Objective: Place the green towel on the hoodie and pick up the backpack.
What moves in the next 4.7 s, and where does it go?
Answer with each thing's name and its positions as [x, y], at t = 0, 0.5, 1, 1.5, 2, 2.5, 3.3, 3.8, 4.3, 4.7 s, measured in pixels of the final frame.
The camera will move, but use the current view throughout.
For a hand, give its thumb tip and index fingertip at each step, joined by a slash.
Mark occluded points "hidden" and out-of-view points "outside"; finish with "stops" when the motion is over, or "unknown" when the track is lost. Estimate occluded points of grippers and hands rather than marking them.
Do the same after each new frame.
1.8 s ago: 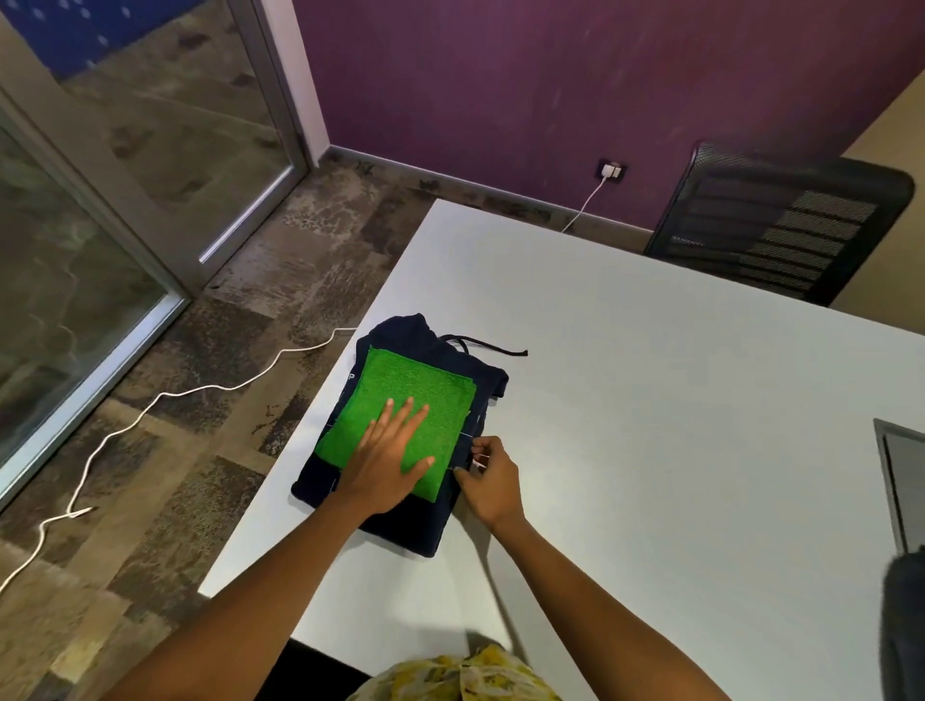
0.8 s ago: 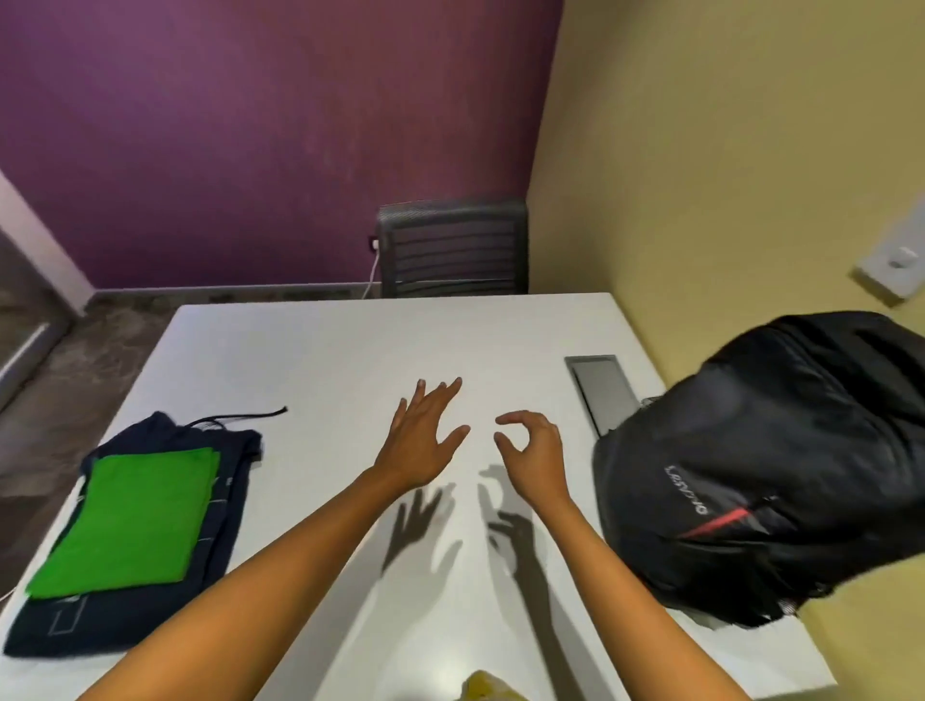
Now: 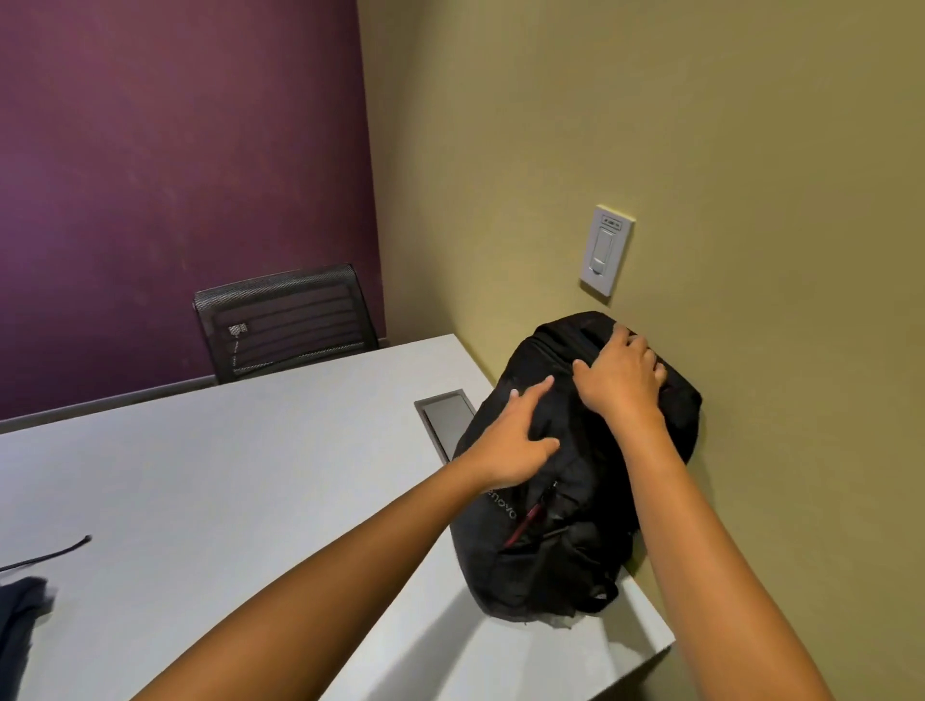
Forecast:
black Lenovo backpack: [571, 465] [536, 474] [490, 484] [326, 489] [233, 486] [219, 539] [262, 537] [280, 558] [272, 562] [262, 554]
left hand: [558, 442]/[551, 375] [628, 469]/[546, 387] [492, 416]/[445, 365] [271, 440]/[246, 391] [35, 461]/[69, 444] [47, 518]/[56, 505] [44, 636]/[65, 590] [55, 617]/[83, 609] [61, 626]/[69, 625] [60, 622]/[78, 606]
right hand: [581, 361]/[626, 325] [545, 337]/[539, 342] [437, 305]/[436, 314] [208, 278]/[218, 278] [99, 349]/[89, 363] [268, 414]/[267, 417] [171, 502]/[156, 509] [170, 593]/[153, 599] [135, 592]/[130, 594] [109, 582]/[113, 572]

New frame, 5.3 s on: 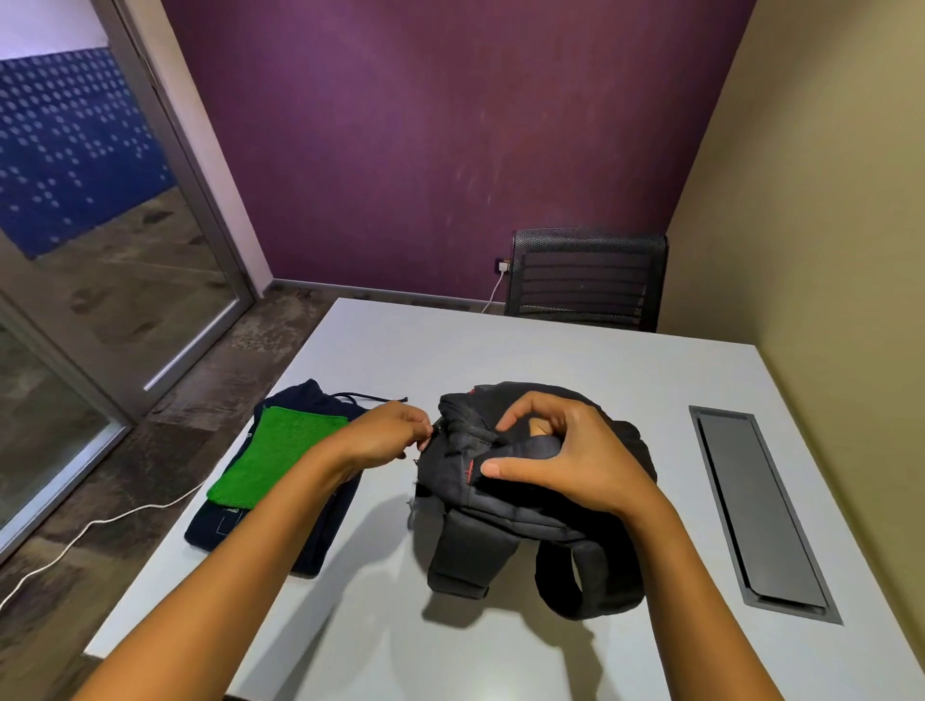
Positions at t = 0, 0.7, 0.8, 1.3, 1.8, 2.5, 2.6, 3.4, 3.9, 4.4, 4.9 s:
black Lenovo backpack: [532, 477] [543, 488] [544, 490] [538, 500] [542, 531] [536, 553] [530, 553] [519, 546] [508, 478] [501, 492] [501, 492]
left hand: [424, 430]/[423, 447] [462, 434]/[482, 432] [461, 456]/[493, 450] [460, 450]/[479, 455] [575, 526]/[568, 497] [626, 538]/[613, 544] [616, 524]/[606, 531] [616, 493]/[618, 498] [526, 535]/[529, 516] [322, 492]/[294, 520] [279, 484]/[280, 523]
right hand: [488, 459]/[504, 435] [477, 440]/[483, 452] [480, 446]/[486, 455] [560, 478]/[565, 485] [680, 538]/[685, 545] [667, 552]/[669, 557] [653, 544]/[658, 550] [582, 588]/[583, 571] [576, 516]/[571, 513] [620, 520]/[623, 513] [470, 424]/[494, 404]

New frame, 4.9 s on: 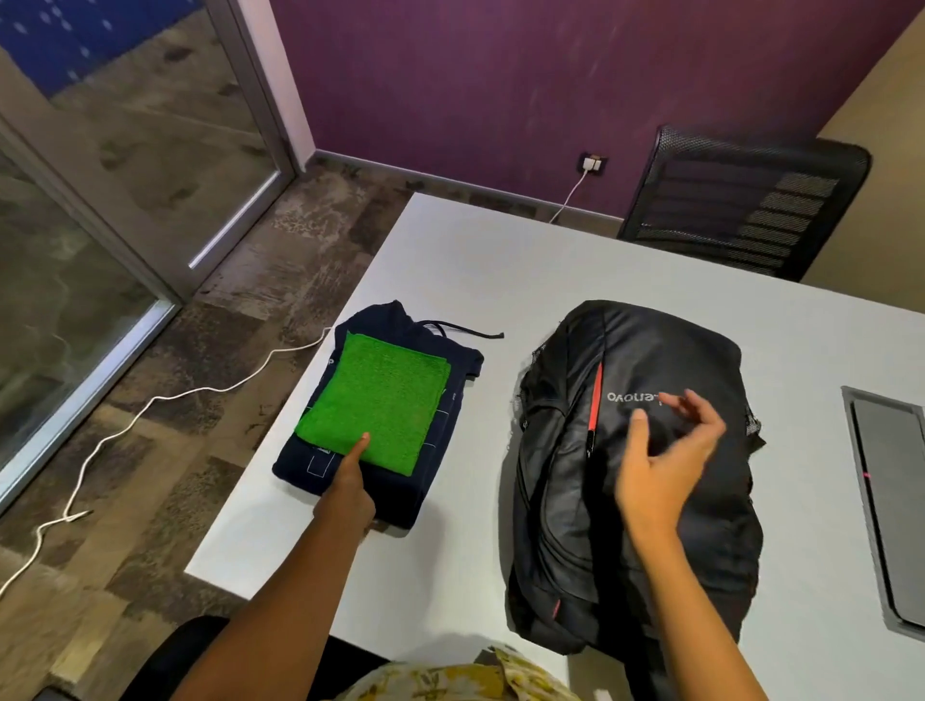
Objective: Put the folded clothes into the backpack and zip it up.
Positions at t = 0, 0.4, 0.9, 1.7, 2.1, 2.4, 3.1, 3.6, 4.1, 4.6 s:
black Lenovo backpack: [636, 477] [636, 477] [636, 477] [636, 477] [636, 477] [636, 477] [636, 477] [636, 477] [633, 481] [666, 495]
folded navy hoodie: [379, 415] [373, 412] [377, 389] [350, 421] [475, 439] [749, 600] outside outside outside outside
green towel: [376, 400] [376, 396] [384, 414] [459, 482] [649, 595] outside outside outside outside outside
left hand: [375, 432]/[369, 463] [354, 427]/[317, 448] [341, 411]/[344, 367] [337, 424]/[378, 410] [492, 500]/[544, 498] [663, 648]/[732, 645] outside/[822, 678] [745, 625]/[716, 584] [645, 587]/[645, 571] [786, 399]/[778, 394]
right hand: [641, 417]/[680, 397] [515, 424]/[534, 394] [395, 424]/[428, 332] [426, 417]/[428, 363] [638, 432]/[630, 394] [912, 610]/[906, 590] outside outside outside outside

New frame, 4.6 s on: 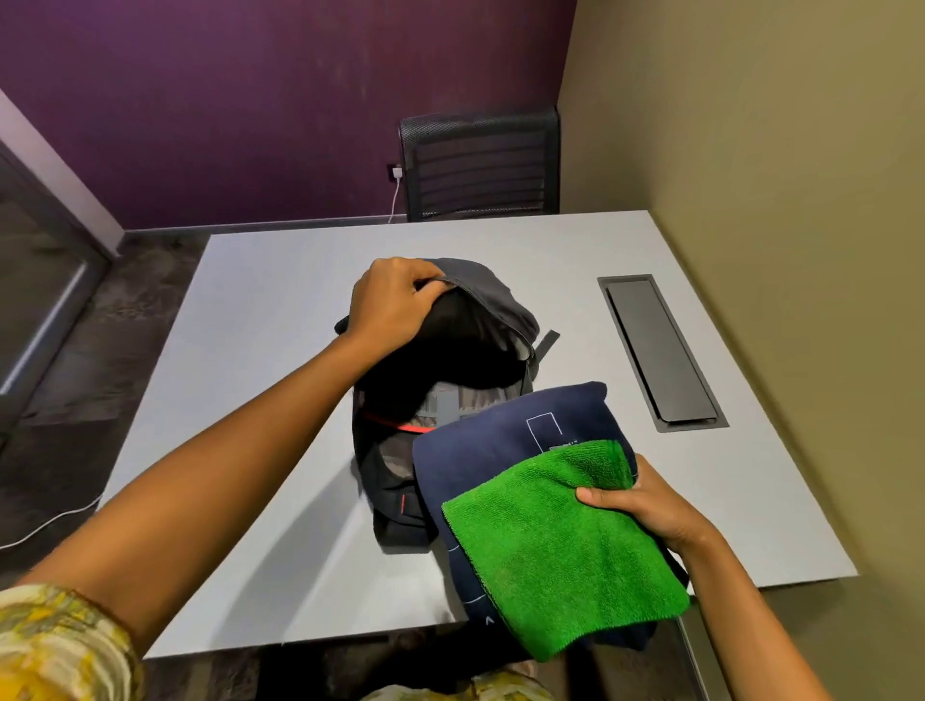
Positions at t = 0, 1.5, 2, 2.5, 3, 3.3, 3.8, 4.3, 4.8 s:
black Lenovo backpack: [441, 390] [461, 371] [442, 357] [449, 354] [447, 362] [445, 361] [448, 358] [452, 369] [461, 385]
folded navy hoodie: [542, 513] [485, 441] [516, 410] [475, 406] [469, 420] [463, 423] [463, 401] [480, 423] [516, 459]
green towel: [564, 543] [492, 393] [511, 369] [481, 363] [461, 388] [451, 388] [462, 367] [482, 387] hidden
left hand: [443, 275]/[448, 276] [474, 260]/[484, 260] [485, 279]/[495, 279] [467, 251]/[473, 253] [519, 312]/[524, 305] [517, 301]/[527, 304] [493, 295]/[505, 296] [498, 326]/[498, 338] [495, 469]/[505, 395]
right hand: [581, 505]/[568, 461] [406, 405]/[460, 371] [455, 385]/[451, 389] [395, 367]/[411, 346] [480, 385]/[527, 392] [484, 375]/[509, 368] [478, 353]/[490, 346] [554, 443]/[573, 441] [531, 500]/[533, 487]

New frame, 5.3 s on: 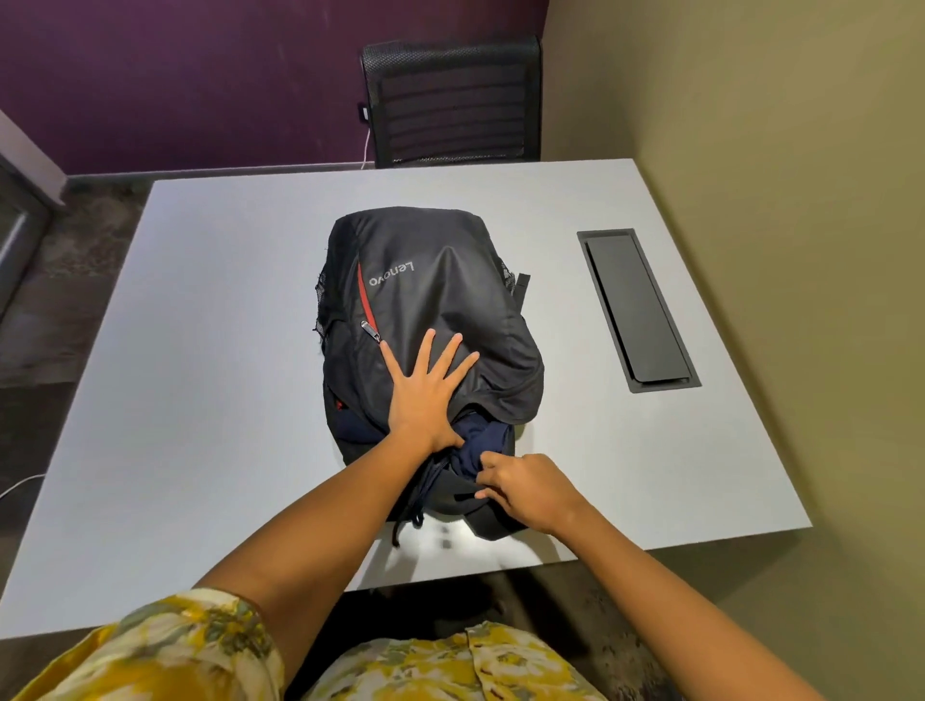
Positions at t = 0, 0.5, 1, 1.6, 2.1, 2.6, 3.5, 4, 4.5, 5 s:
black Lenovo backpack: [431, 354] [434, 359] [434, 362] [428, 361] [424, 366] [421, 364] [415, 363] [410, 364] [416, 361] [418, 360]
folded navy hoodie: [480, 438] [460, 473] stops
left hand: [471, 442]/[471, 350] [409, 438]/[401, 424] [389, 503]/[408, 458] [412, 502]/[394, 495] [374, 453]/[354, 479] [350, 459]/[339, 466] [321, 470]/[324, 461] [389, 357]/[377, 324] [496, 361]/[479, 293] [496, 361]/[488, 277]
right hand: [479, 488]/[489, 487] [481, 479]/[477, 480] [432, 475]/[422, 459] [421, 450]/[422, 456] [413, 485]/[431, 489] [424, 494]/[382, 496] [344, 463]/[320, 455] [502, 376]/[517, 350] [498, 390]/[487, 374] [514, 362]/[506, 360]

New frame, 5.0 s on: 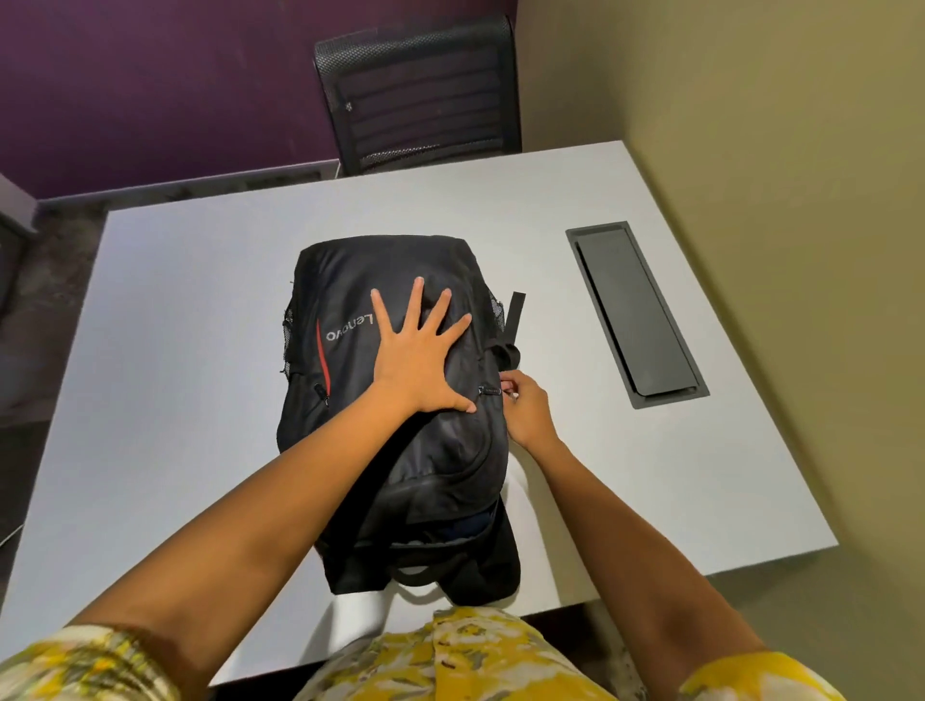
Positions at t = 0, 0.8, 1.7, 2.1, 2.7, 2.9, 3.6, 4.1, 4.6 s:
black Lenovo backpack: [397, 402] [396, 406] [389, 410] [393, 429] [389, 436] [388, 435] [404, 432] [400, 431] [394, 425]
left hand: [481, 401]/[466, 306] [494, 354]/[475, 301] [490, 400]/[488, 353] [473, 534]/[458, 578] [451, 546]/[454, 576] [438, 549]/[451, 570] [306, 558]/[312, 567] [319, 566]/[323, 577] [291, 522]/[291, 537]
right hand: [504, 391]/[496, 388] [509, 421]/[509, 432] [486, 537]/[484, 544] [481, 545]/[491, 568] [474, 541]/[462, 519] [483, 524]/[470, 527] [534, 502]/[527, 500] [354, 568]/[361, 546] [365, 553]/[371, 547]

